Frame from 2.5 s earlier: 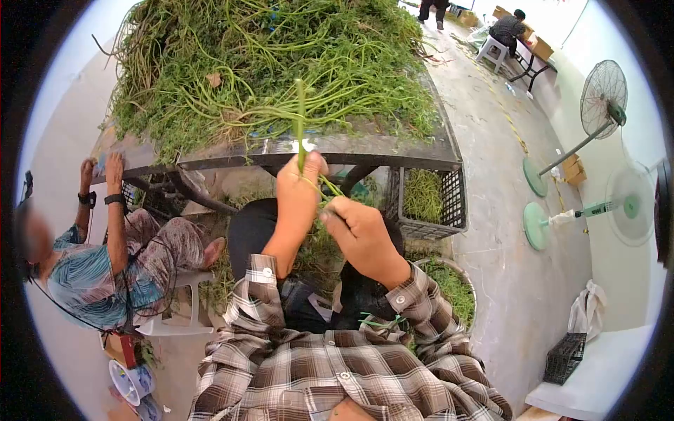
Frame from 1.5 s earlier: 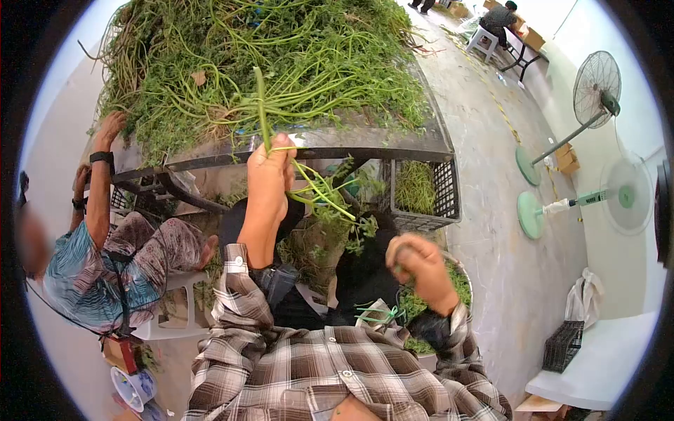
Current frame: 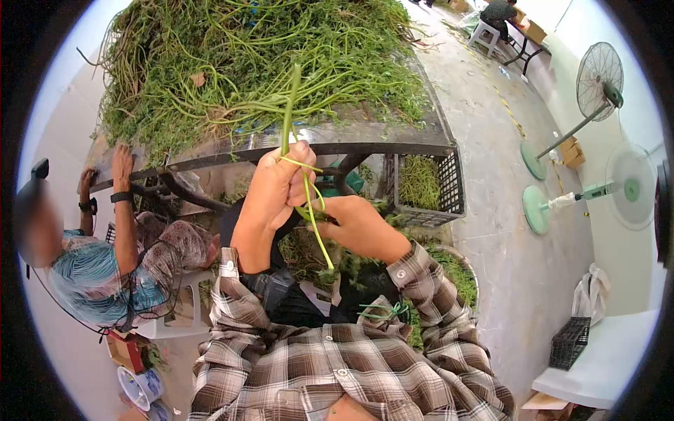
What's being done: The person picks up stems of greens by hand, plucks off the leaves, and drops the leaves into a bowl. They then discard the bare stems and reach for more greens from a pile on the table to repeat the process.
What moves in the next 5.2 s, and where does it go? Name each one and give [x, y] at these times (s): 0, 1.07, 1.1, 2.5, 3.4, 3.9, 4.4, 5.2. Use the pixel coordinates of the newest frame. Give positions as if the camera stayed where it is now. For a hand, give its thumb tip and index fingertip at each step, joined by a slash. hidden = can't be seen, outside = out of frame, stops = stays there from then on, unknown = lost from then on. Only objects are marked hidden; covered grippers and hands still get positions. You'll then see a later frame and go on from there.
thick branching green stem: [286, 158] [291, 166] [291, 166] [259, 140] [296, 149] [229, 147] [295, 153] [306, 156]
leafy green sprig: hidden hidden hidden [350, 232] [353, 250] [366, 283] [413, 263] hidden
left hand: [301, 138]/[295, 168] [298, 154]/[306, 170] [300, 153]/[307, 169] [267, 119]/[275, 135] [305, 129]/[309, 143] [230, 123]/[237, 137] [307, 132]/[309, 151] [318, 142]/[324, 162]
right hand: [316, 225]/[315, 204] [312, 213]/[321, 217] [312, 213]/[321, 217] [466, 277]/[466, 284] [347, 213]/[333, 236] [362, 257]/[367, 278] [418, 237]/[413, 255] [427, 220]/[416, 220]

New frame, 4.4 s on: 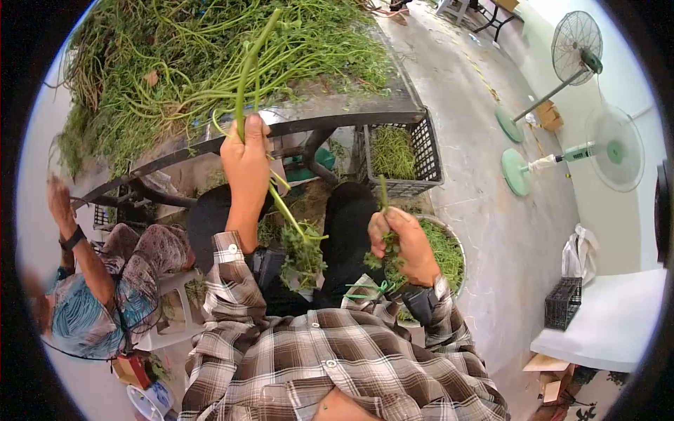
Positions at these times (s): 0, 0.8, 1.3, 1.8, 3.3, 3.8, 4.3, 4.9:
thick branching green stem: [245, 137] [258, 138] [282, 153] [295, 157] [267, 164] [279, 168] [261, 167] [274, 171]
thin bare side stem: hidden hidden hidden hidden [334, 194] [341, 191] [367, 163] [326, 226]
left hand: [255, 112]/[261, 132] [268, 121]/[278, 142] [294, 145]/[306, 166] [312, 148]/[319, 169] [280, 152]/[290, 157] [283, 164]/[283, 153] [269, 153]/[282, 159] [284, 150]/[294, 156]
right hand: [390, 211]/[388, 231] [400, 192]/[389, 192] [307, 110]/[300, 116] [365, 87]/[369, 88] [314, 153]/[307, 160] [298, 148]/[302, 163] [369, 131]/[361, 136] [291, 192]/[295, 203]

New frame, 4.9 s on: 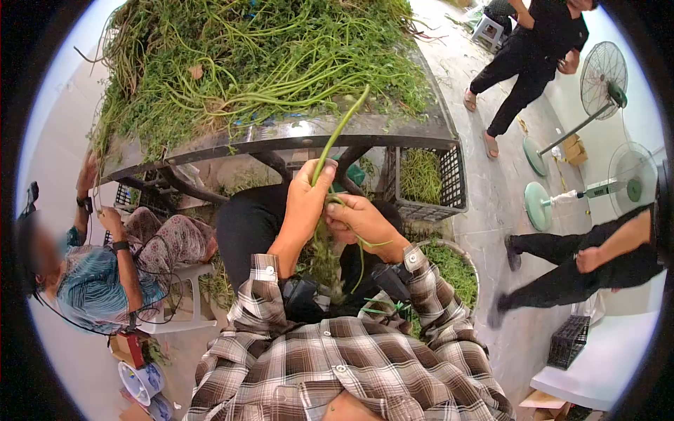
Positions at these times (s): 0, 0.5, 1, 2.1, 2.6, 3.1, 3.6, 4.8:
thick branching green stem: [315, 181] [295, 178] [292, 174] [297, 169] [297, 167] [271, 168] [353, 192] [267, 158]
thin bare side stem: [358, 240] [440, 184] [365, 232] hidden hidden hidden hidden hidden
left hand: [326, 163]/[335, 169] [307, 163]/[322, 177] [299, 155]/[313, 162] [301, 149]/[317, 155] [300, 156]/[313, 160] [278, 147]/[291, 167] [368, 183]/[382, 194] [281, 135]/[295, 149]
right hand: [328, 204]/[330, 215] [443, 142]/[439, 149] [346, 209]/[339, 209] [427, 191]/[421, 188] [335, 217]/[340, 212] [361, 218]/[362, 237] [383, 197]/[376, 212] [387, 229]/[379, 224]

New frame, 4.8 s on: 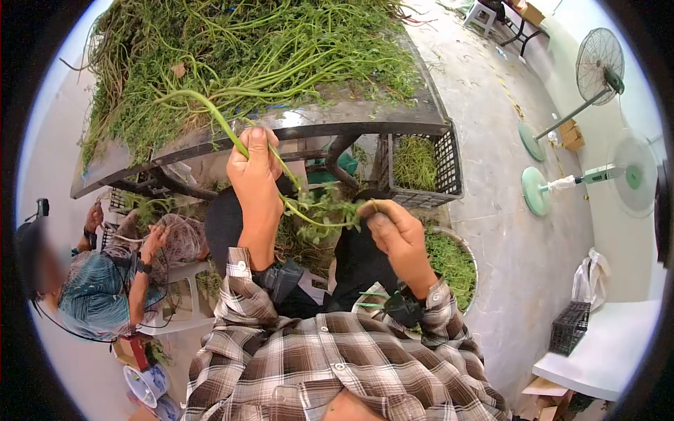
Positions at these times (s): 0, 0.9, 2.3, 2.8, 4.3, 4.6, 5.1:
thick branching green stem: [244, 153] [269, 164] [243, 168] [252, 173] [323, 192] [335, 194] [374, 197]
left hand: [256, 128]/[272, 141] [270, 139]/[287, 162] [261, 153]/[276, 175] [265, 148]/[278, 179] [340, 185]/[347, 211] [356, 198]/[354, 220] [369, 237]/[360, 245]
right hand: [374, 221]/[365, 215] [331, 248]/[341, 251] [363, 231]/[369, 231] [348, 219]/[348, 194] [475, 272]/[480, 274] [467, 251]/[468, 249] [396, 163]/[372, 162]

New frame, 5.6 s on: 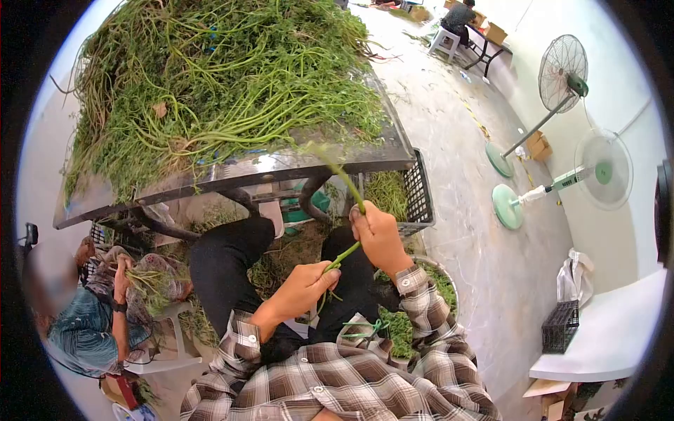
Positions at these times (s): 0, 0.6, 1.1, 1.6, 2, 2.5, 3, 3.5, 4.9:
thick branching green stem: [358, 240] [351, 246] [355, 248] [370, 229] [371, 225] [288, 217] [281, 222] [294, 236] [332, 239]
left hand: [337, 272]/[330, 283] [313, 250]/[310, 269] [310, 244]/[304, 266] [325, 250]/[323, 272] [305, 244]/[305, 262] [297, 221]/[309, 234] [284, 232]/[299, 244] [296, 248]/[305, 264] [326, 273]/[314, 237]
right hand: [354, 214]/[357, 219] [350, 229]/[353, 233] [355, 240]/[360, 249] [374, 217]/[376, 231] [391, 209]/[396, 216] [352, 228]/[353, 237] [311, 259]/[313, 257] [374, 190]/[365, 201] [323, 244]/[307, 250]

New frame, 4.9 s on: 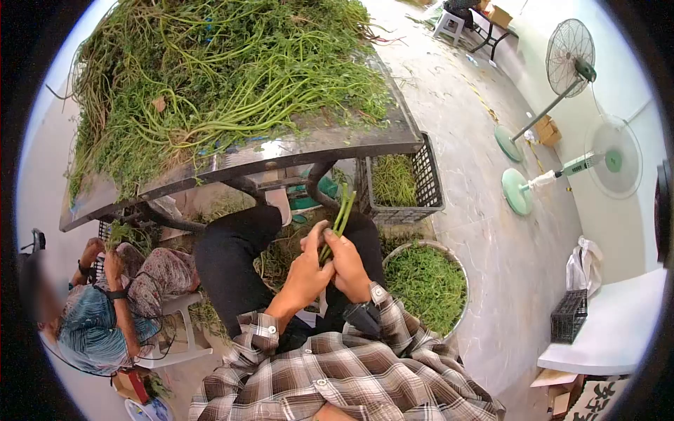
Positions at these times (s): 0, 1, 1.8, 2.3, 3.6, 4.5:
long leafy green stalk: [258, 111] [258, 111] [243, 66] [213, 54] [135, 74] [157, 91]
left hand: [331, 261]/[319, 225] [210, 137]/[208, 120] [194, 112]/[190, 109] [181, 106]/[177, 113] [146, 94]/[151, 95] [169, 125]/[174, 120]
right hand: [329, 231]/[312, 238] [398, 225]/[391, 225] [374, 198]/[365, 200] [220, 137]/[212, 116] [234, 135]/[228, 129] [174, 78]/[172, 87]

